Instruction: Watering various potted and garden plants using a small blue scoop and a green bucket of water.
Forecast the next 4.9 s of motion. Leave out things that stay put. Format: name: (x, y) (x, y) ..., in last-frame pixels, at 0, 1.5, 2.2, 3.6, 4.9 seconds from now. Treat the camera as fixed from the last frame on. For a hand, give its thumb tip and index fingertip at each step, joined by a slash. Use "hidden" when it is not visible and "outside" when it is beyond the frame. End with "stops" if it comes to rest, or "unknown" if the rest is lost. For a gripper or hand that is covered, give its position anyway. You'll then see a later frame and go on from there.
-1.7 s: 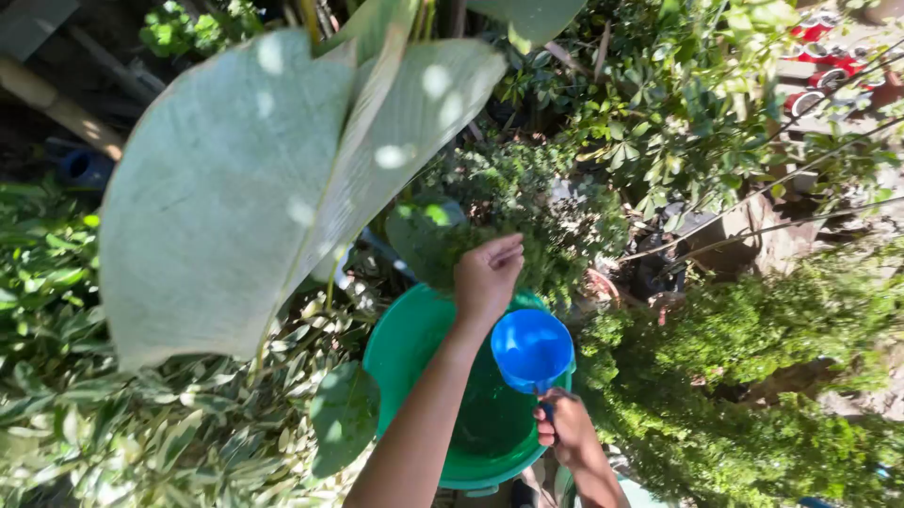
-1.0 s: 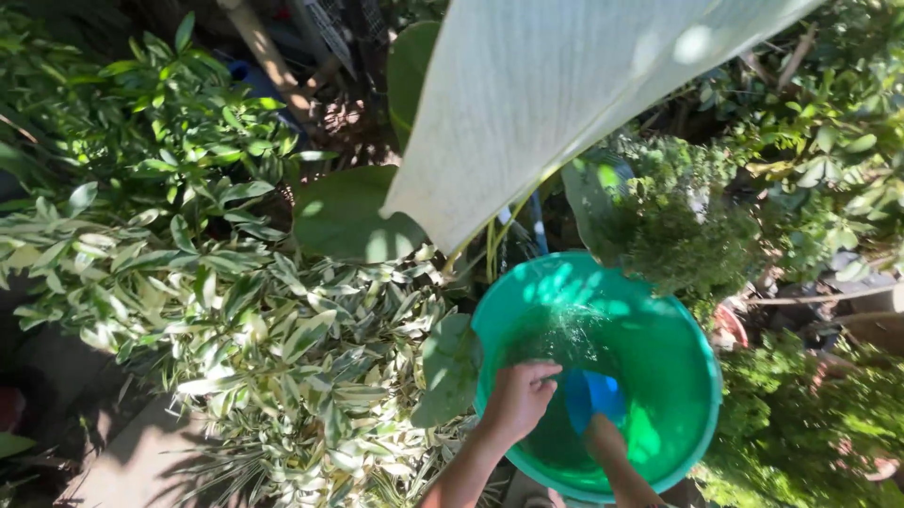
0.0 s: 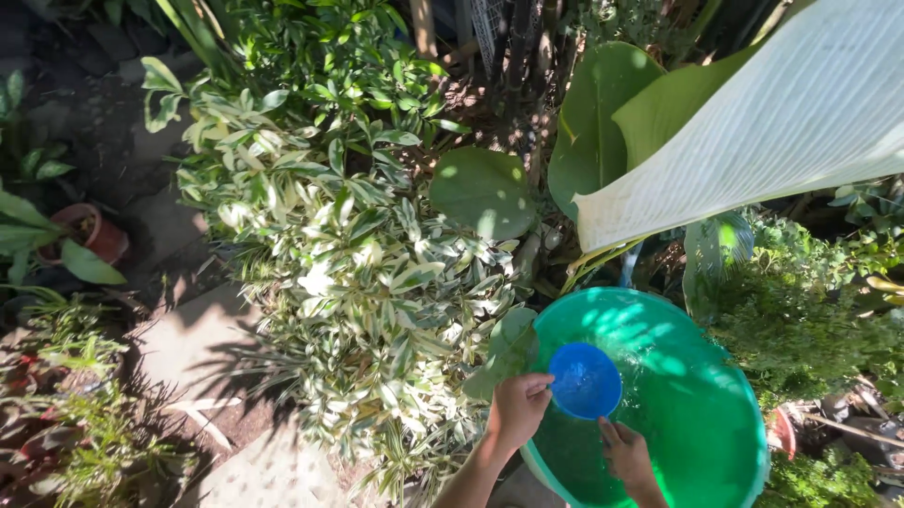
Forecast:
blue plastic scoop: (585, 381) (455, 313) (457, 347) (492, 320) (425, 192)
left hand: (551, 392)/(552, 378) (436, 289)/(447, 292) (428, 314)/(438, 307) (471, 306)/(481, 317) (421, 214)/(433, 219)
right hand: (602, 422)/(604, 442) (488, 372)/(509, 389) (481, 406)/(499, 418) (528, 379)/(544, 393) (433, 246)/(443, 262)

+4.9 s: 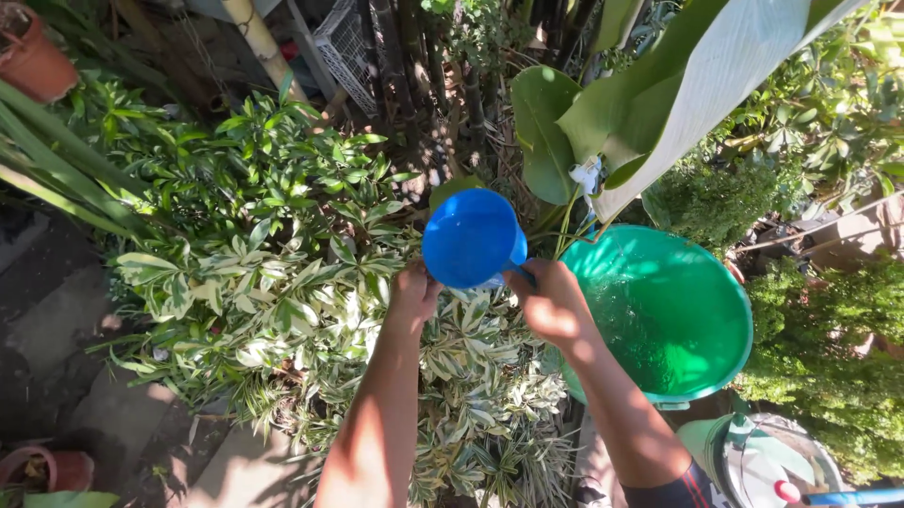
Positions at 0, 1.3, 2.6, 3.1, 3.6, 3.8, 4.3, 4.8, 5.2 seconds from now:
blue plastic scoop: (473, 240) (459, 259) (451, 337) (385, 323) (397, 264) (430, 261) (472, 285) (526, 339) (583, 405)
left hand: (426, 260)/(438, 258) (421, 262)/(433, 256) (431, 319)/(438, 314) (357, 327)/(371, 330) (370, 279)/(382, 265) (382, 269)/(397, 257) (446, 288)/(447, 284) (479, 313)/(494, 309) (534, 364)/(542, 366)
right hand: (507, 276)/(515, 284) (491, 298)/(501, 301) (481, 378)/(493, 375) (424, 360)/(430, 351) (425, 303)/(438, 306) (453, 299)/(466, 307) (496, 323)/(508, 323) (552, 383)/(562, 379) (620, 458)/(624, 449)

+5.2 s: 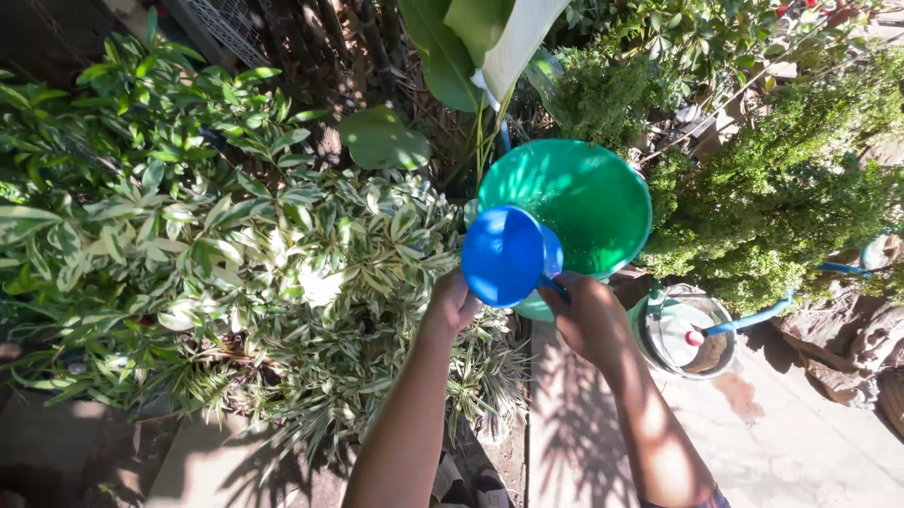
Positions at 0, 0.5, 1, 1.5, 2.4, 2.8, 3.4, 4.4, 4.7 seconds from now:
blue plastic scoop: (508, 257) (523, 310) (425, 294) (303, 229) (205, 179) (259, 167) (330, 160) (107, 128) (57, 133)
left hand: (472, 268)/(480, 268) (487, 307)/(488, 309) (412, 291)/(419, 284) (319, 249)/(331, 238) (251, 208)/(255, 206) (271, 197)/(282, 191) (345, 193)/(359, 190) (179, 175)/(187, 172) (147, 181)/(159, 178)
right hand: (544, 290)/(548, 286) (562, 334)/(569, 322) (467, 322)/(475, 320) (339, 260)/(352, 253) (233, 212)/(247, 213) (277, 201)/(294, 200) (344, 195)/(361, 196) (151, 160)/(172, 151) (107, 167)/(132, 156)

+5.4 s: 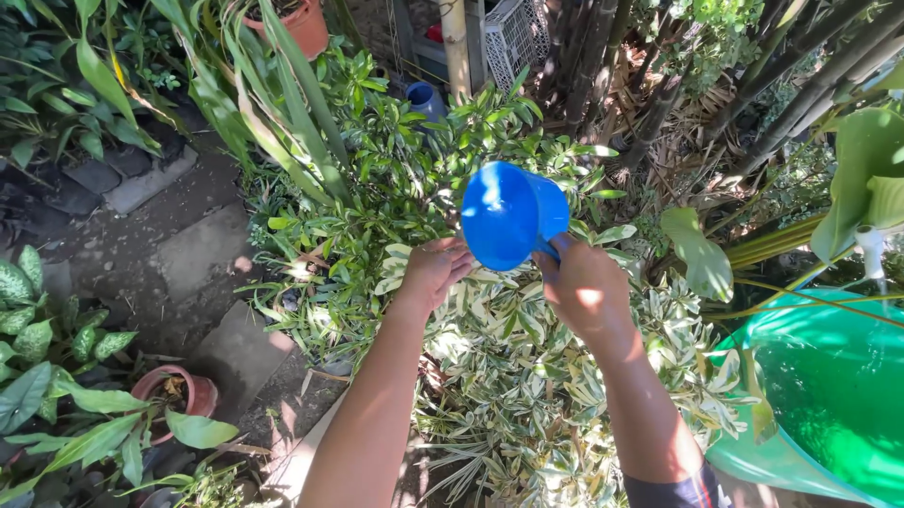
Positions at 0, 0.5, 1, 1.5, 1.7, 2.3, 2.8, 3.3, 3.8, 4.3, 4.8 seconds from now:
blue plastic scoop: (511, 216) (461, 216) (499, 226) (596, 234) (638, 252) (653, 311) (593, 370) (584, 418) (665, 475) (712, 505) (653, 491)
left hand: (454, 250)/(464, 241) (429, 246)/(436, 245) (441, 255)/(448, 252) (538, 247)/(544, 240) (563, 257)/(570, 263) (593, 311)/(587, 314) (552, 349)/(557, 341) (553, 387)/(562, 380) (588, 403)/(607, 404) (621, 424)/(635, 424) (574, 425)/(577, 426)
right hand: (537, 255)/(547, 251) (494, 260)/(508, 249) (527, 272)/(534, 261) (619, 294)/(631, 287) (658, 314)/(668, 302) (672, 375)/(682, 372) (608, 435)/(618, 443) (605, 497)/outside outside outside outside

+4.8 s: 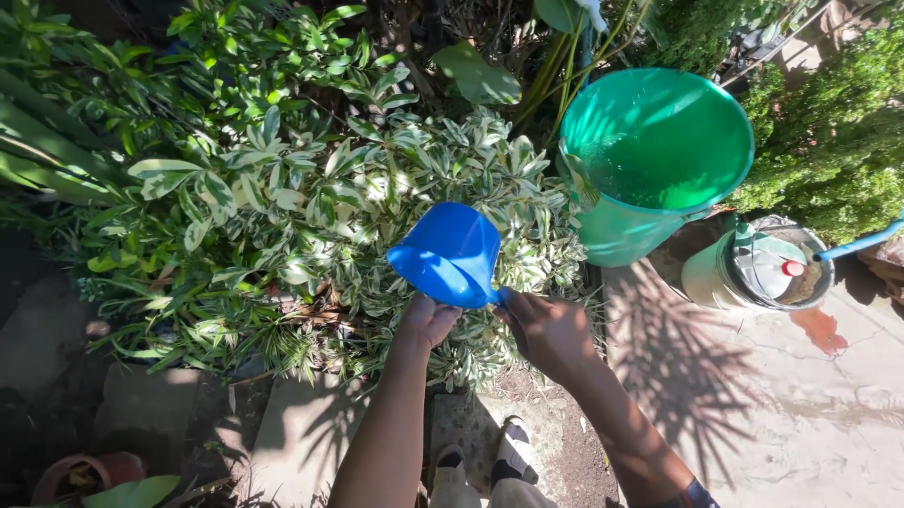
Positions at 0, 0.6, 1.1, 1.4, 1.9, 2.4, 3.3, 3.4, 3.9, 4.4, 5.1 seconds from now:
blue plastic scoop: (446, 255) (369, 291) (410, 251) (450, 201) (508, 96) (565, 31) (639, 177) (639, 183) (644, 204) (598, 190) (613, 120)
left hand: (440, 276)/(444, 275) (395, 302)/(397, 294) (420, 266)/(434, 260) (448, 224)/(458, 223) (466, 151)/(478, 145) (496, 105)/(509, 116) (521, 121)/(515, 113) (517, 124)/(512, 115) (457, 161)/(453, 150) (479, 192)/(471, 180) (501, 175)/(500, 170)
right hand: (497, 312)/(501, 296) (422, 341)/(427, 328) (455, 308)/(460, 299) (509, 268)/(507, 248) (566, 173)/(571, 150) (611, 114)/(617, 99) (651, 195)/(651, 200) (650, 200)/(652, 203) (644, 220)/(645, 222) (631, 210)/(638, 221) (659, 135)/(662, 152)

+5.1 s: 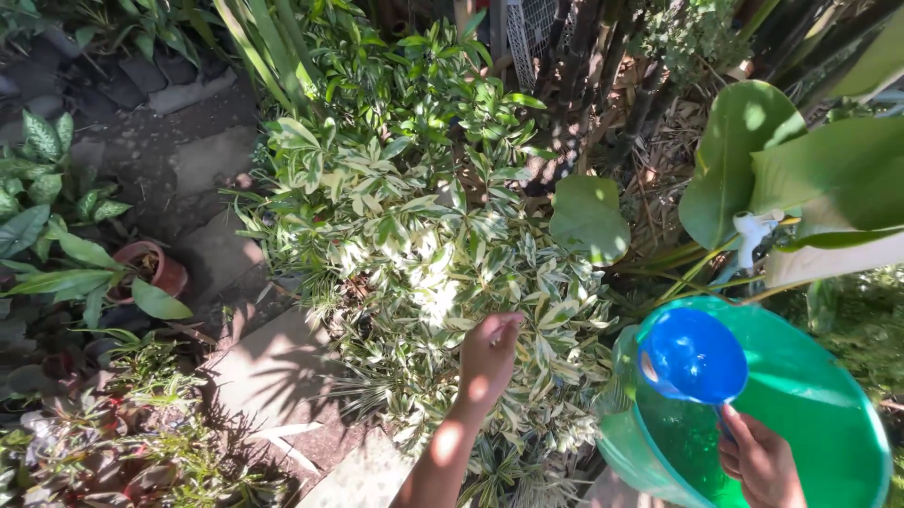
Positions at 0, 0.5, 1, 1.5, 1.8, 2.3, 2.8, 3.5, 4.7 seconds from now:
blue plastic scoop: (692, 357) (624, 302) (531, 215) (451, 168) (422, 148) (368, 127) (334, 101) (412, 115) (529, 199)
left hand: (515, 323)/(521, 317) (489, 298)/(497, 293) (458, 212)/(460, 221) (434, 171)/(441, 172) (420, 162)/(433, 161) (382, 162)/(393, 158) (370, 152)/(377, 147) (421, 149)/(434, 147) (512, 207)/(531, 210)
right hand: (728, 412)/(720, 431) (659, 373)/(649, 384) (547, 280)/(548, 301) (468, 225)/(471, 250) (439, 201)/(450, 221) (384, 177)/(392, 185) (348, 148)/(358, 153) (424, 162)/(430, 173) (542, 249)/(547, 275)

